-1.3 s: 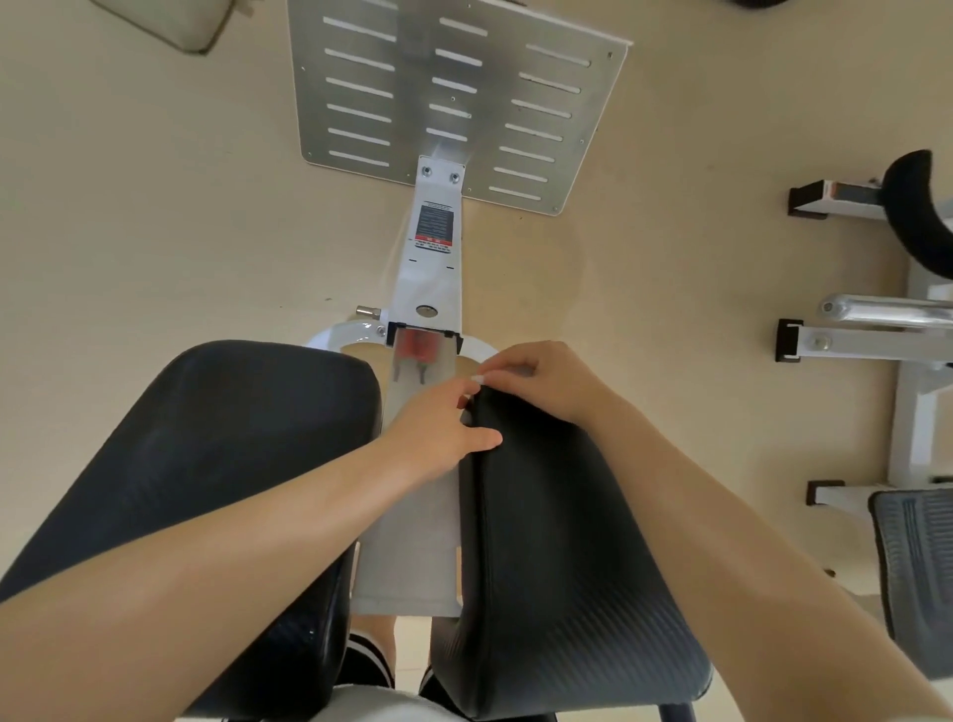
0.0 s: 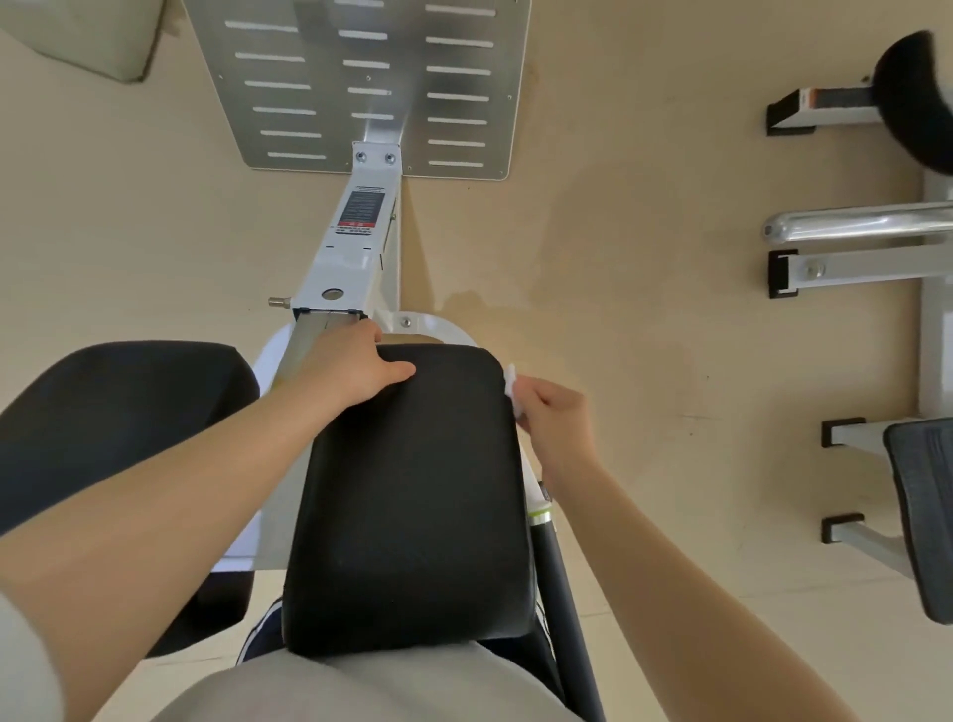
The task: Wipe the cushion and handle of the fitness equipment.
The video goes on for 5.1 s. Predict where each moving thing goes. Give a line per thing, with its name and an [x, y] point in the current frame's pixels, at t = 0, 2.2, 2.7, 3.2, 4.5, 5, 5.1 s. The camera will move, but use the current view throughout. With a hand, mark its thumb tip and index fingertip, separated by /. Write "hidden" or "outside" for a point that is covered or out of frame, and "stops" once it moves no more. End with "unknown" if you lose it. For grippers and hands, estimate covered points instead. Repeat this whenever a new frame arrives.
small white wet wipe: [512, 389] [458, 649] [402, 641] [362, 623] [591, 663] [558, 542] [566, 589]
left hand: [411, 360]/[380, 332] [395, 611]/[461, 579] [316, 671]/[250, 626] [303, 690]/[334, 627] [520, 700]/[523, 649] [554, 633]/[550, 589] [556, 634]/[551, 588]
right hand: [511, 387]/[534, 414] [476, 647]/[472, 641] [398, 625]/[396, 644] [369, 626]/[371, 602] [612, 654]/[604, 654] [559, 529]/[548, 524] [565, 574]/[557, 572]

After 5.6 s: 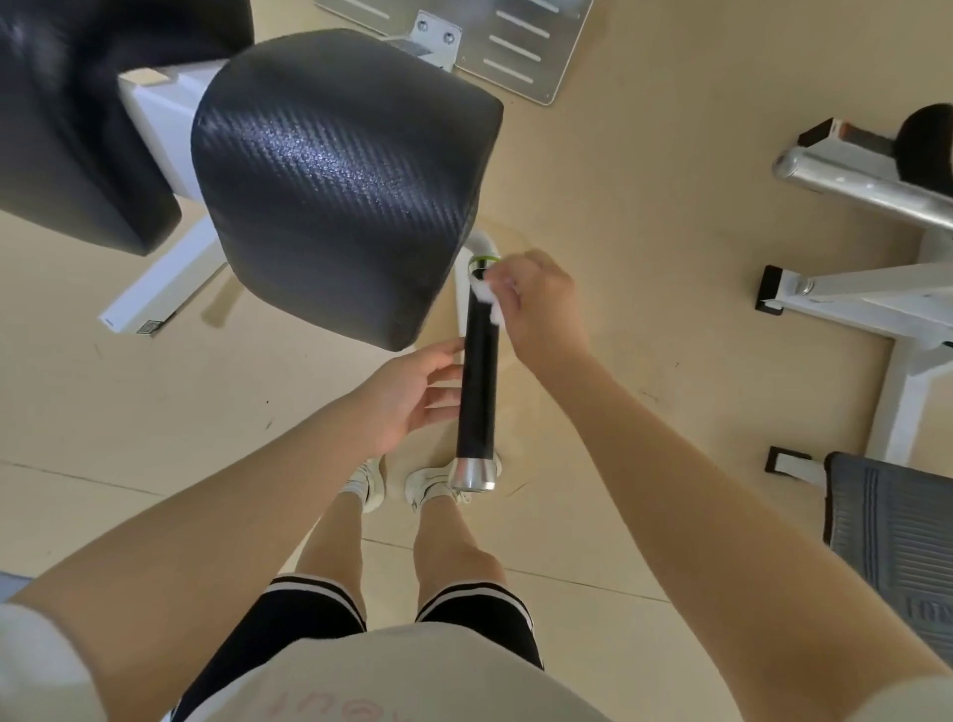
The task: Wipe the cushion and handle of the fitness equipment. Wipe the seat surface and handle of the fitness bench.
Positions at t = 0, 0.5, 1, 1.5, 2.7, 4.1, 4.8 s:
small white wet wipe: [485, 293] [495, 323] [503, 348] [551, 485] outside outside outside
left hand: [455, 355]/[480, 346] [431, 358]/[455, 357] [443, 350]/[471, 353] [465, 400]/[498, 379] outside outside outside
right hand: [505, 275]/[493, 280] [451, 434]/[442, 439] [490, 324]/[480, 324] [552, 468]/[550, 463] outside outside outside

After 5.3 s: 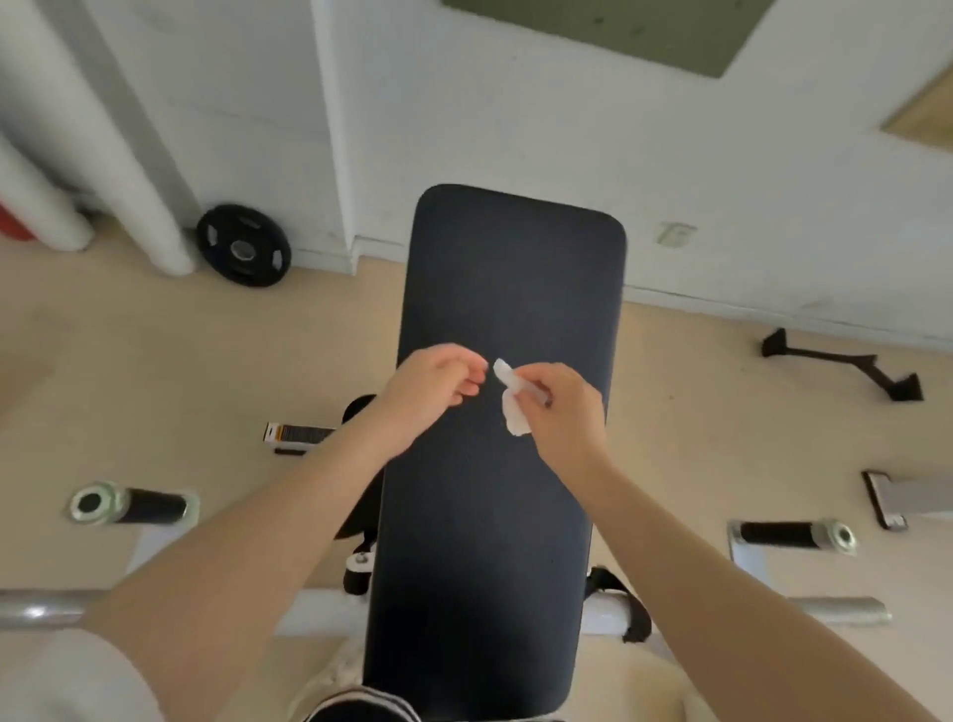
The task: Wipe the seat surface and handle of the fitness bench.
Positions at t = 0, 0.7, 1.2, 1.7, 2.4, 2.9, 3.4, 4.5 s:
small white wet wipe: [514, 396] [427, 202] [440, 243] [453, 282] [461, 297] [481, 212] [497, 223] [507, 313]
left hand: [467, 363]/[492, 365] [443, 335]/[418, 248] unknown
right hand: [519, 379]/[505, 382] [448, 207]/[439, 196] unknown

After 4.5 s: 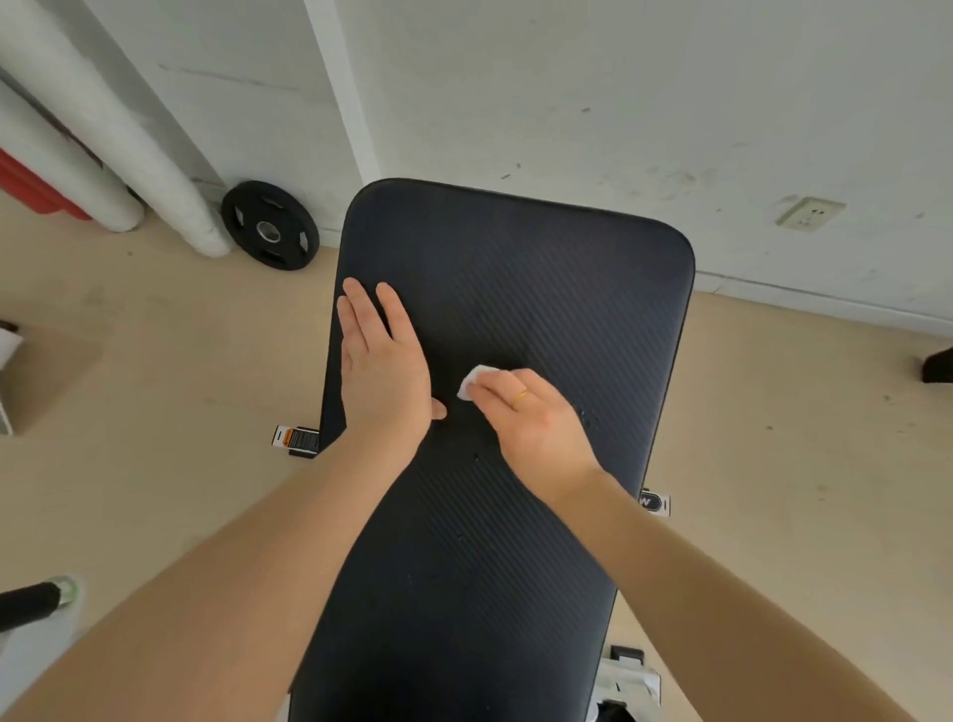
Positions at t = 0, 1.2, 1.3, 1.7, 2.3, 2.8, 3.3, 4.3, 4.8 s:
small white wet wipe: [475, 383] [535, 386] [539, 413] [585, 257] [653, 220] [594, 438] [535, 511] [540, 372] [504, 384]
left hand: [443, 396]/[380, 277] [494, 426]/[512, 304] [491, 430]/[511, 308] [492, 410]/[512, 310] [493, 398]/[510, 307] [487, 415]/[509, 311] [469, 498]/[414, 386] [456, 506]/[377, 393] [431, 524]/[377, 396]
right hand: [499, 406]/[473, 391] [566, 404]/[536, 390] [571, 428]/[544, 418] [613, 281]/[586, 262] [690, 235]/[663, 219] [618, 450]/[586, 444] [558, 530]/[534, 514] [558, 390]/[544, 366] [530, 390]/[511, 373]

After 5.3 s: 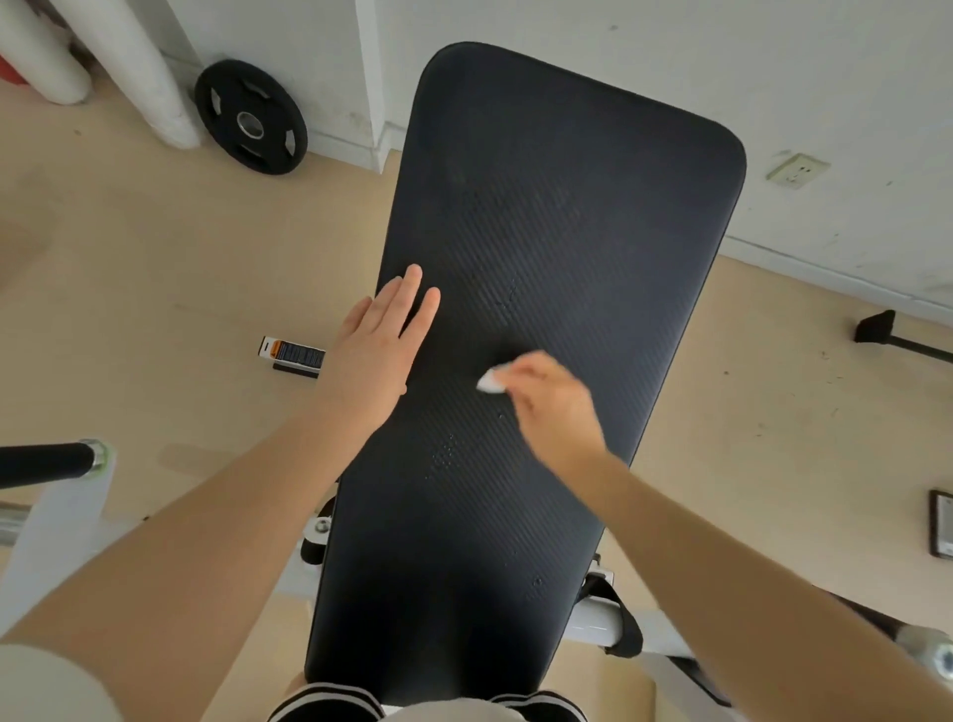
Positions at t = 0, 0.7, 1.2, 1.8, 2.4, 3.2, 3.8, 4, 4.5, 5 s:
small white wet wipe: [491, 381] [539, 183] [476, 272] [440, 157] [411, 219] [403, 297] [460, 275] [425, 426] [455, 398] [503, 377]
left hand: [404, 373]/[431, 277] [381, 410]/[415, 305] [384, 412]/[418, 303] [389, 412]/[371, 304] [369, 457]/[344, 375] [362, 487]/[375, 397] [360, 488]/[370, 398] stops
right hand: [511, 382]/[485, 370] [556, 186]/[534, 173] [496, 276]/[475, 256] [456, 175]/[450, 141] [432, 221]/[420, 204] [431, 323]/[407, 295] [482, 302]/[467, 278] [463, 462]/[434, 424] [487, 426]/[458, 397] [528, 404]/[506, 378]

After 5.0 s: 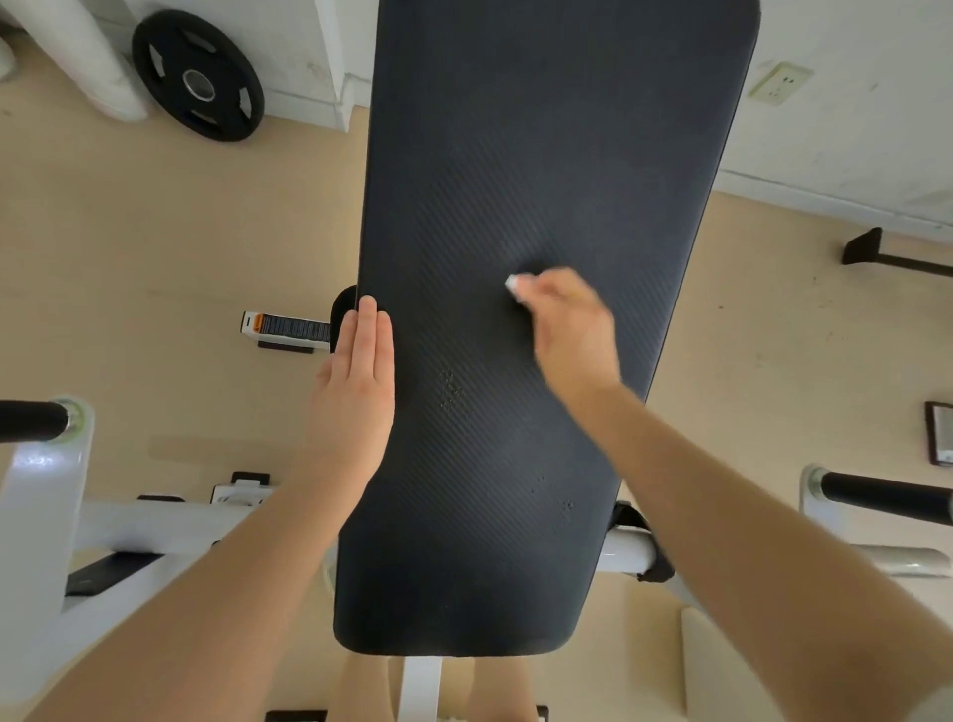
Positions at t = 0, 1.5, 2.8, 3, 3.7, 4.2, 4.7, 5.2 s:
small white wet wipe: [514, 284] [392, 405] [450, 442] [469, 373] [535, 318] [511, 432] [527, 426] [583, 327]
left hand: [367, 433]/[368, 330] [382, 529]/[350, 407] [410, 482]/[381, 386] [415, 503]/[393, 384] [450, 462]/[437, 364] [459, 462]/[437, 363] [485, 473]/[492, 378] [494, 480]/[515, 383]
right hand: [545, 309]/[517, 286] [421, 426]/[390, 391] [477, 464]/[444, 424] [467, 388]/[461, 375] [558, 346]/[537, 312] [534, 439]/[508, 412] [556, 450]/[526, 415] [603, 355]/[582, 323]

